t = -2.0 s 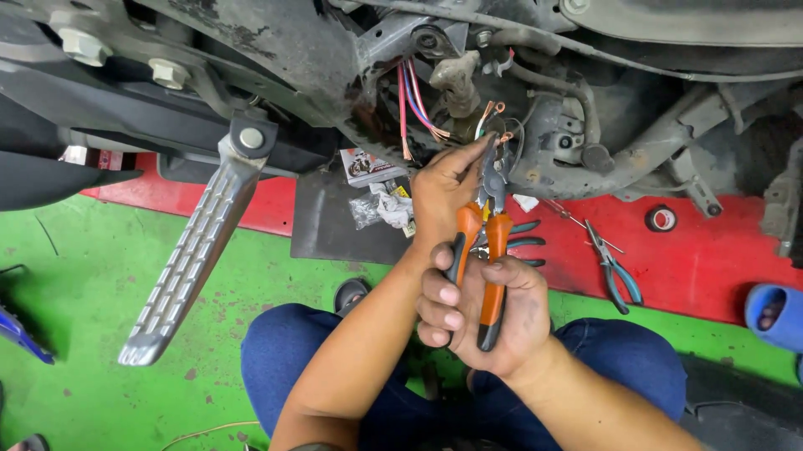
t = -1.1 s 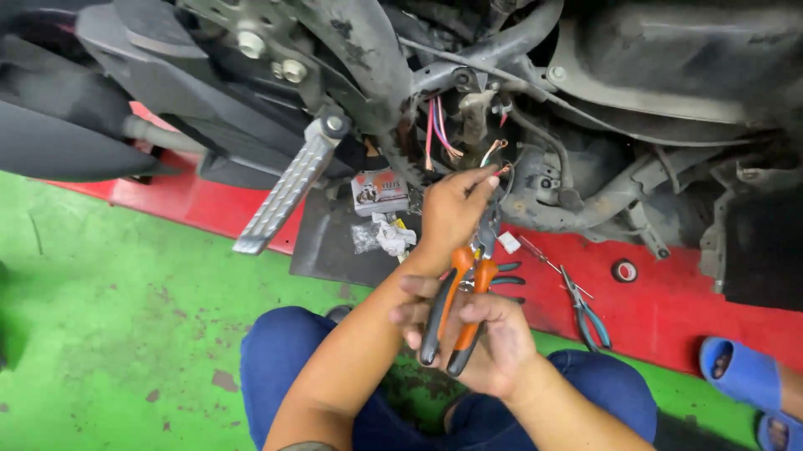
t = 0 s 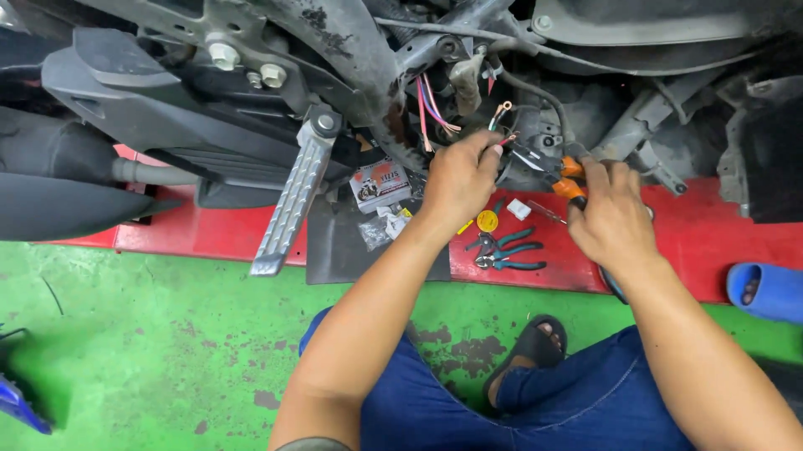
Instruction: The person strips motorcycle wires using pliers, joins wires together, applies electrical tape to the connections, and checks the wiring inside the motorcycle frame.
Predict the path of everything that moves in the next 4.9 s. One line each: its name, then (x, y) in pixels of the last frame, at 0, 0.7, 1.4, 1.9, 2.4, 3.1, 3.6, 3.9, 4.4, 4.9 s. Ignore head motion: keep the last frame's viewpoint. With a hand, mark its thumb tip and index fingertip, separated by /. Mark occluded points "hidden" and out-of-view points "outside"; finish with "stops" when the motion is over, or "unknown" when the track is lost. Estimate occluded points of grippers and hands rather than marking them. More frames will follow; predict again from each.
orange-handled pliers: (567, 177) (561, 170) (555, 169) (560, 172) (562, 170) (558, 160) (558, 171) (559, 175) (558, 180) (595, 222)
left hand: (495, 148)/(505, 139) (494, 148)/(503, 147) (496, 149)/(504, 148) (499, 149)/(504, 147) (499, 145)/(508, 140) (495, 143)/(504, 136) (494, 145)/(507, 144) (492, 155)/(504, 157) (492, 158)/(502, 159) (491, 154)/(499, 139)
right hand: (577, 209)/(586, 160) (573, 205)/(582, 153) (570, 202)/(578, 156) (564, 202)/(579, 160) (560, 201)/(578, 177) (579, 195)/(576, 137) (560, 203)/(579, 182) (559, 206)/(574, 180) (566, 214)/(578, 186) (590, 253)/(592, 227)

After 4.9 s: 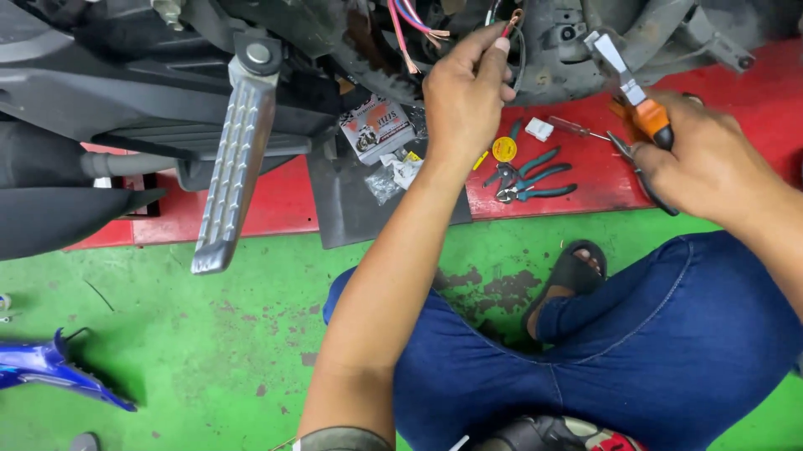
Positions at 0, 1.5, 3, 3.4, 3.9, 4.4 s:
orange-handled pliers: (645, 110) (570, 78) (563, 82) (572, 73) (573, 69) (580, 71)
red wire with copper ring terminal: (511, 25) (494, 40) (489, 37) (488, 36) (489, 37) (494, 40)
left hand: (500, 45)/(508, 24) (481, 58)/(490, 45) (480, 57)/(490, 44) (479, 56)/(489, 43) (479, 62)/(487, 48) (481, 66)/(486, 51)
right hand: (641, 151)/(640, 119) (583, 119)/(599, 43) (577, 127)/(600, 68) (583, 110)/(614, 78) (587, 98)/(610, 76) (594, 95)/(615, 74)

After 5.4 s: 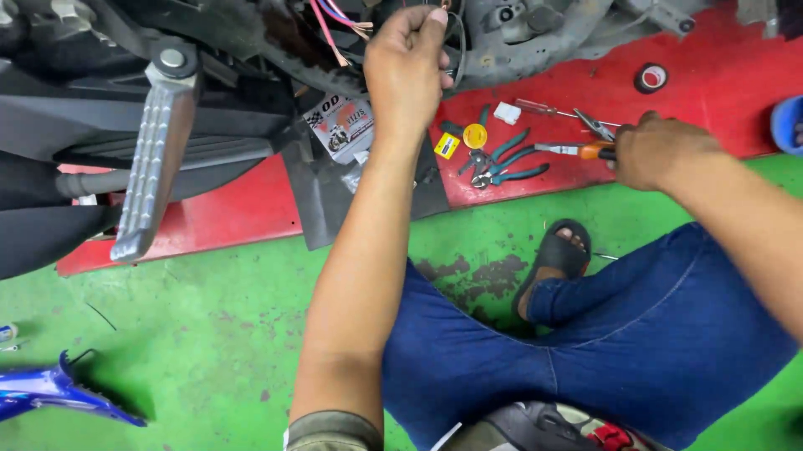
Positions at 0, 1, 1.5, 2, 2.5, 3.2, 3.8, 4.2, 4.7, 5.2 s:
orange-handled pliers: (590, 150) (566, 132) (561, 136) (553, 133) stops
red wire with copper ring terminal: (444, 6) outside (456, 1) (477, 23) (476, 38) (475, 38) (480, 35) (477, 26) (454, 30) (470, 16)
left hand: (436, 14)/(447, 20) (454, 8)/outside (455, 15)/(452, 8) (474, 36)/(461, 40) (459, 60)/(458, 37) (458, 59)/(457, 33) (465, 46)/(465, 34) (465, 38)/(463, 40) (445, 45)/(444, 26) (463, 42)/(456, 35)
right hand: (618, 160)/(626, 148) (547, 173)/(596, 138) (537, 171)/(571, 152) (498, 17)/(489, 13) (485, 29)/(490, 39) (487, 32)/(490, 42) (486, 30)/(489, 39) (487, 21)/(483, 29) (463, 15)/(460, 20) (478, 3)/(477, 2)

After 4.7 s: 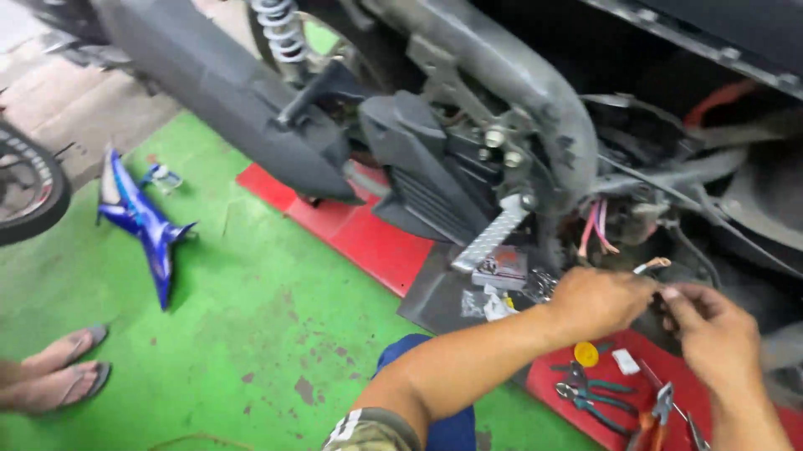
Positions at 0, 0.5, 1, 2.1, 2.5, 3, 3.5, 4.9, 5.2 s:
roll of black electrical tape: outside outside outside outside outside outside (781, 427) outside outside
red wire with copper ring terminal: (656, 294) (672, 295) (685, 309) (696, 320) (700, 319) (716, 328) hidden (712, 327) (716, 331)
left hand: (645, 299)/(652, 287) (659, 309)/(654, 298) (677, 317)/(662, 312) (680, 328)/(685, 316) (677, 326)/(683, 307) (711, 332)/(705, 323) (704, 330)/(699, 331) (704, 339)/(704, 323) (769, 402)/(796, 367)
right hand: (670, 291)/(664, 291) (682, 289)/(681, 288) (693, 311)/(689, 309) outside outside outside outside/(787, 441) outside outside

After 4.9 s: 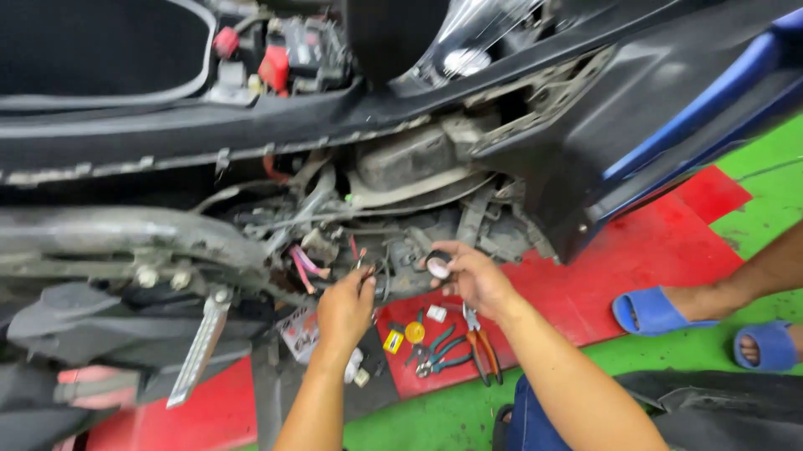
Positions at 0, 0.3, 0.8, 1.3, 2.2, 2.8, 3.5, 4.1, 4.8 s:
roll of black electrical tape: (438, 264) (440, 276) (426, 307) (415, 307) (416, 306) (416, 306) (410, 298) (406, 300) (431, 346)
red wire with copper ring terminal: (369, 271) (364, 273) (355, 279) stops
left hand: (372, 280)/(370, 271) (401, 289)/(394, 261) (416, 301)/(417, 282) (406, 301)/(403, 288) (401, 300)/(403, 292) (399, 301)/(400, 296) (391, 290)/(392, 289) (353, 298)/(357, 294) (306, 345)/(312, 341)
right hand: (447, 266)/(431, 248) (455, 261)/(432, 259) (433, 287)/(414, 286) (415, 290)/(405, 290) (403, 324)/(399, 294) (406, 316)/(403, 295) (410, 316)/(414, 310) (402, 311)/(417, 319) (418, 359)/(417, 349)

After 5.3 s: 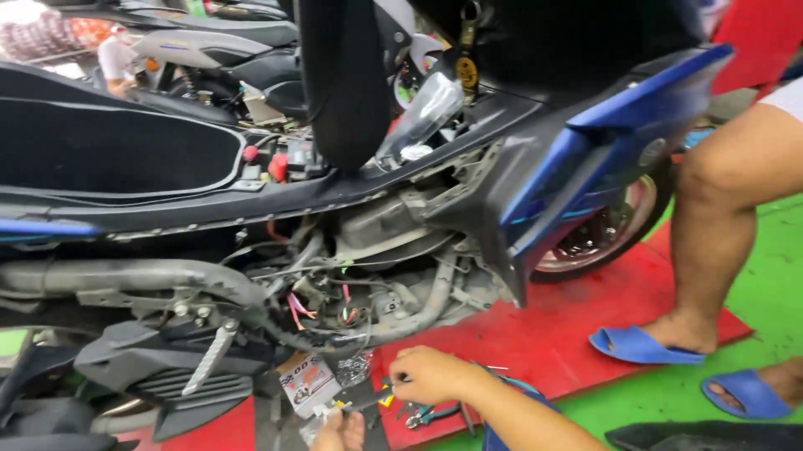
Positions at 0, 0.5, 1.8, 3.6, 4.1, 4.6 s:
roll of black electrical tape: (401, 380) hidden hidden hidden (475, 398) hidden
left hand: (342, 404)/(359, 410) (374, 429)/(380, 421) (372, 413)/(375, 415) unknown
right hand: (400, 390)/(405, 391) (397, 436)/(406, 431) (386, 425)/(384, 418) unknown

